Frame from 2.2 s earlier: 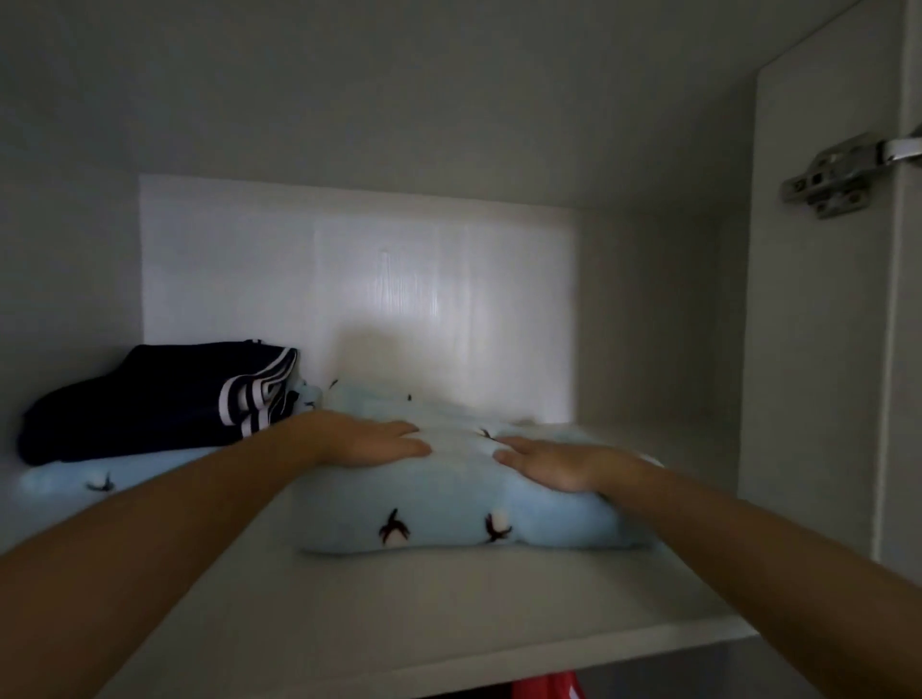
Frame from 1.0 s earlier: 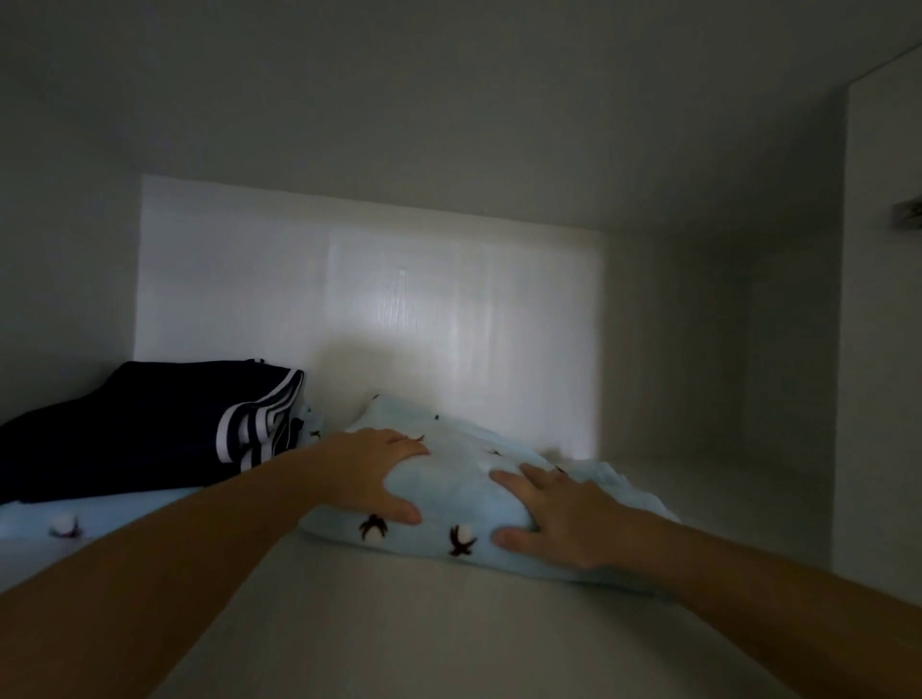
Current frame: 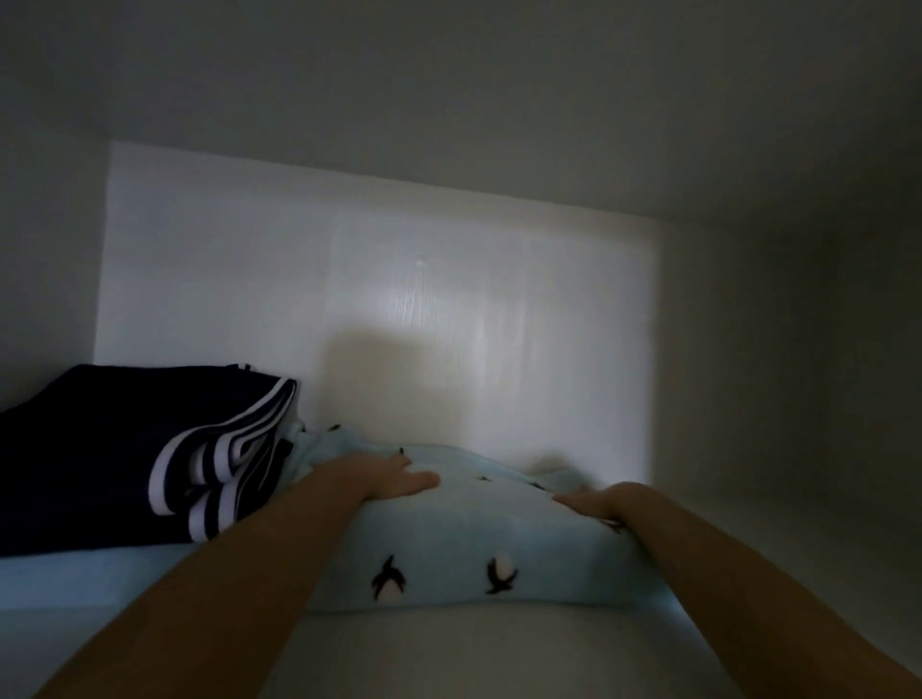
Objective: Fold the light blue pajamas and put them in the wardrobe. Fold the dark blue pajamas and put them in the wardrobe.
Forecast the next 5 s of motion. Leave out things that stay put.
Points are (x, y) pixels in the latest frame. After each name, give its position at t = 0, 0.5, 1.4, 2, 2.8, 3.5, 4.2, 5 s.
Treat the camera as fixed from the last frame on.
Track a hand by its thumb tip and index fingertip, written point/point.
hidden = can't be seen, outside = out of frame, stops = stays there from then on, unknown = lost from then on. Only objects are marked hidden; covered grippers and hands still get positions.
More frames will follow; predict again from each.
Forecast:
left hand: (435, 478)/(407, 454) (433, 474)/(393, 449) (458, 458)/(456, 446) unknown
right hand: (536, 502)/(578, 502) (550, 478)/(574, 486) (688, 605)/(668, 533) unknown

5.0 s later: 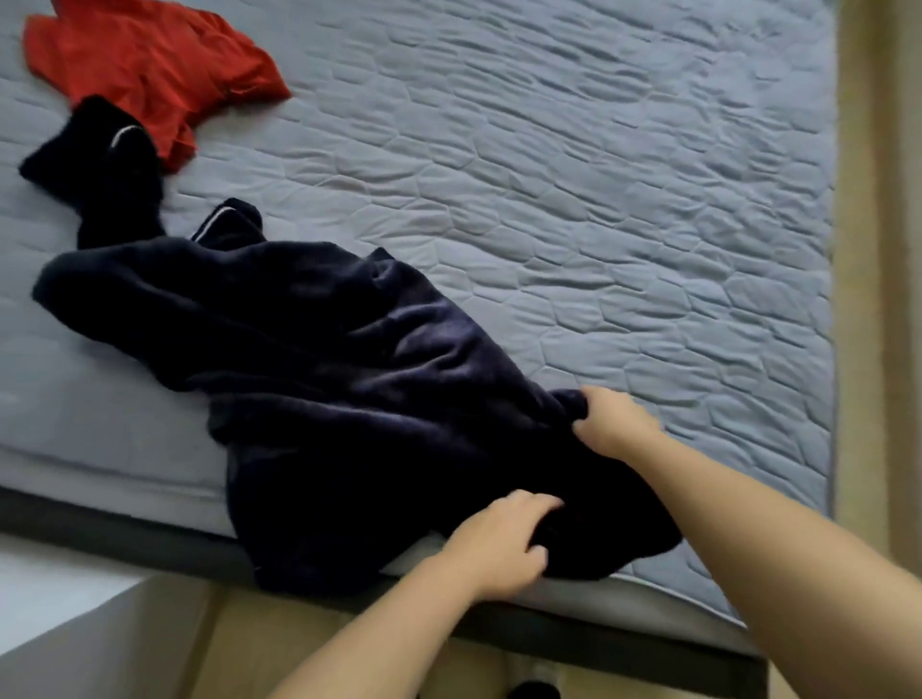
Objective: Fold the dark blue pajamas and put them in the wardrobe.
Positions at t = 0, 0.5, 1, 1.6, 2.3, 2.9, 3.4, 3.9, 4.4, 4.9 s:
dark blue velvet pajama top: (367, 404) (464, 417) (431, 438) (848, 398) hidden hidden hidden hidden hidden hidden
left hand: (540, 542)/(555, 493) (414, 342)/(419, 278) (348, 367)/(339, 336) unknown
right hand: (580, 423)/(570, 406) (593, 431)/(583, 383) (496, 401)/(491, 382) unknown

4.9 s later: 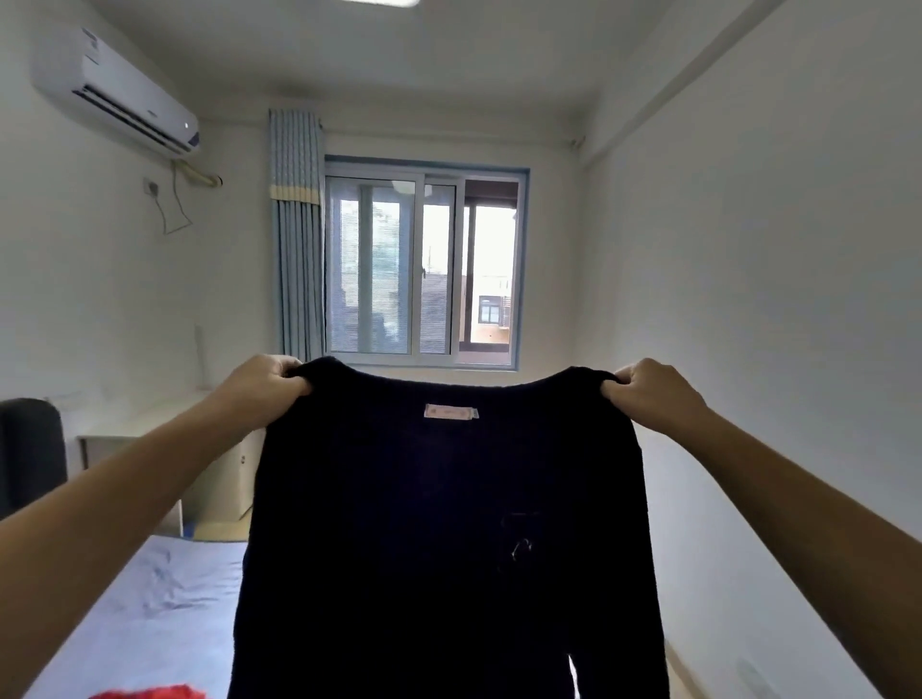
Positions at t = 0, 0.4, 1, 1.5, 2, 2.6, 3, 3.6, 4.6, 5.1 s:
dark blue velvet pajama top: (449, 569) (442, 517) outside outside outside outside outside outside outside outside
left hand: (319, 382)/(317, 394) (287, 290)/(294, 273) (382, 649)/(376, 597) outside outside outside outside outside outside outside
right hand: (606, 385)/(624, 407) (615, 303)/(616, 289) (508, 640)/(483, 599) outside outside outside outside outside outside outside

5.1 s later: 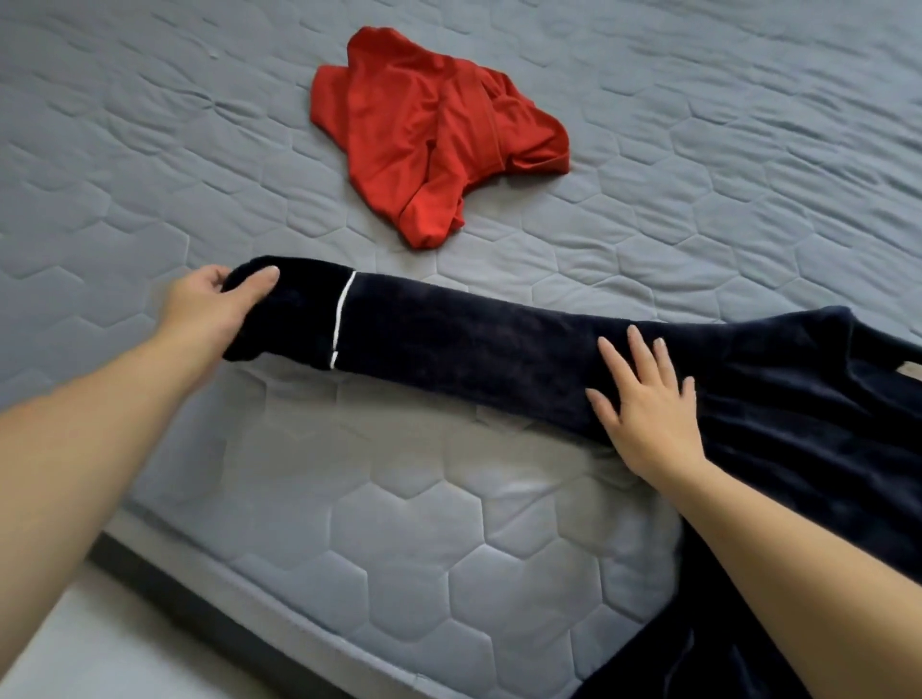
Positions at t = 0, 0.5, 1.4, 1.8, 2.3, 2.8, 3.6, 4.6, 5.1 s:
dark blue velvet pajama top: (821, 497) (732, 435) (737, 433) (877, 599) outside outside outside outside outside
left hand: (275, 264)/(260, 285) (288, 305)/(273, 340) (272, 301)/(250, 314) (371, 391)/(315, 360) outside outside outside outside outside
right hand: (590, 388)/(605, 338) (545, 374)/(575, 326) (580, 388)/(608, 352) (635, 395)/(649, 350) outside/(790, 630) outside/(794, 695) outside outside outside

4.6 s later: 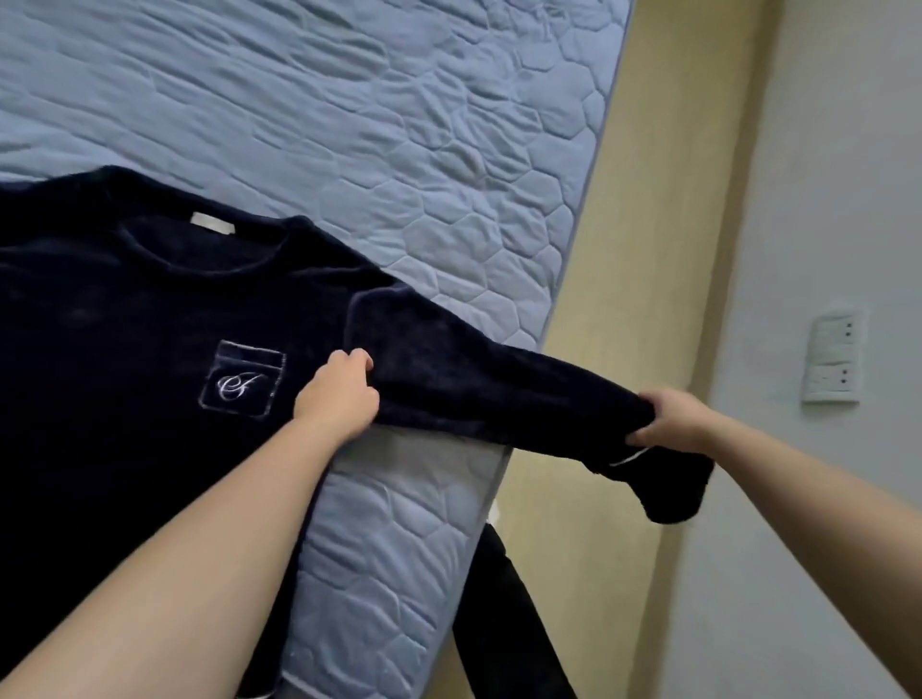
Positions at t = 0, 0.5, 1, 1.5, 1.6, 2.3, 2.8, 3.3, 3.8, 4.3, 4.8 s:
dark blue velvet pajama top: (151, 425) (343, 367) (361, 352) (326, 363) (314, 368) (66, 437) (132, 445) (146, 434) (140, 429) (119, 432) (150, 416)
left hand: (363, 385)/(367, 361) (437, 293)/(430, 286) (397, 287)/(394, 276) (566, 415)/(566, 379) (601, 405)/(602, 397) outside (311, 411)/(314, 410) (334, 396)/(342, 391) (83, 442)/(91, 449) outside outside
right hand: (626, 442)/(626, 424) (658, 434)/(656, 424) (680, 416)/(668, 405) (681, 417)/(657, 415) (662, 396)/(630, 396) (285, 357)/(271, 364) (333, 271)/(307, 237) (368, 269)/(377, 273) (357, 268)/(371, 269) (312, 348)/(313, 298) (326, 435)/(329, 371)

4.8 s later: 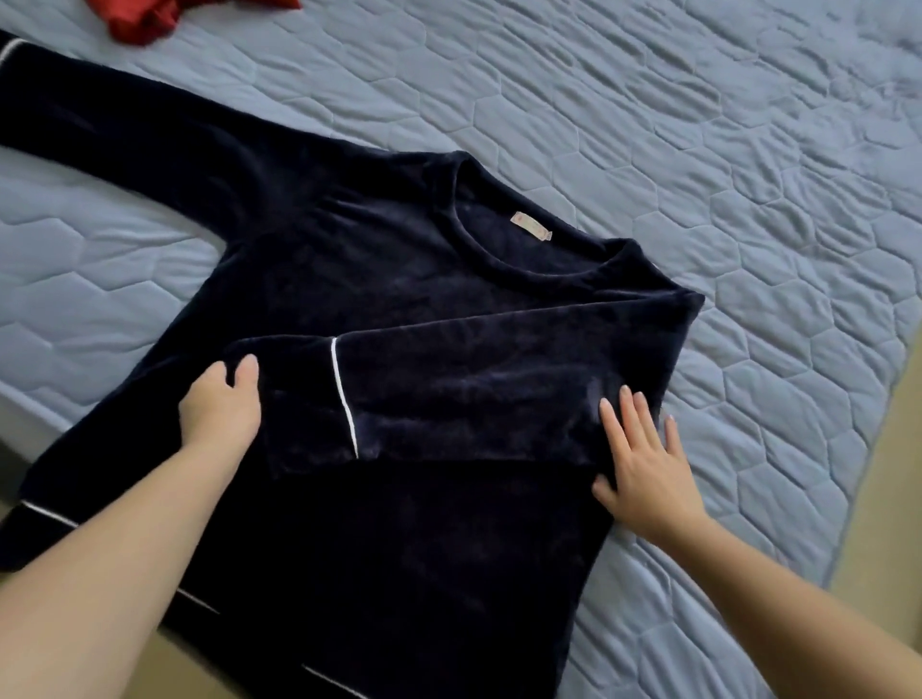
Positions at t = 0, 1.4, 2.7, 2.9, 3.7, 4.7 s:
dark blue velvet pajama top: (411, 404) (412, 410) (420, 412) (401, 396) (401, 396) (335, 258)
left hand: (247, 354)/(214, 358) (340, 383)/(280, 332) (369, 405)/(377, 335) (285, 439)/(288, 368) (20, 203)/(10, 198) outside
right hand: (597, 484)/(609, 411) (615, 350)/(631, 307) (547, 345)/(563, 286) (494, 390)/(509, 318) (176, 248)/(193, 191) (91, 138)/(123, 94)

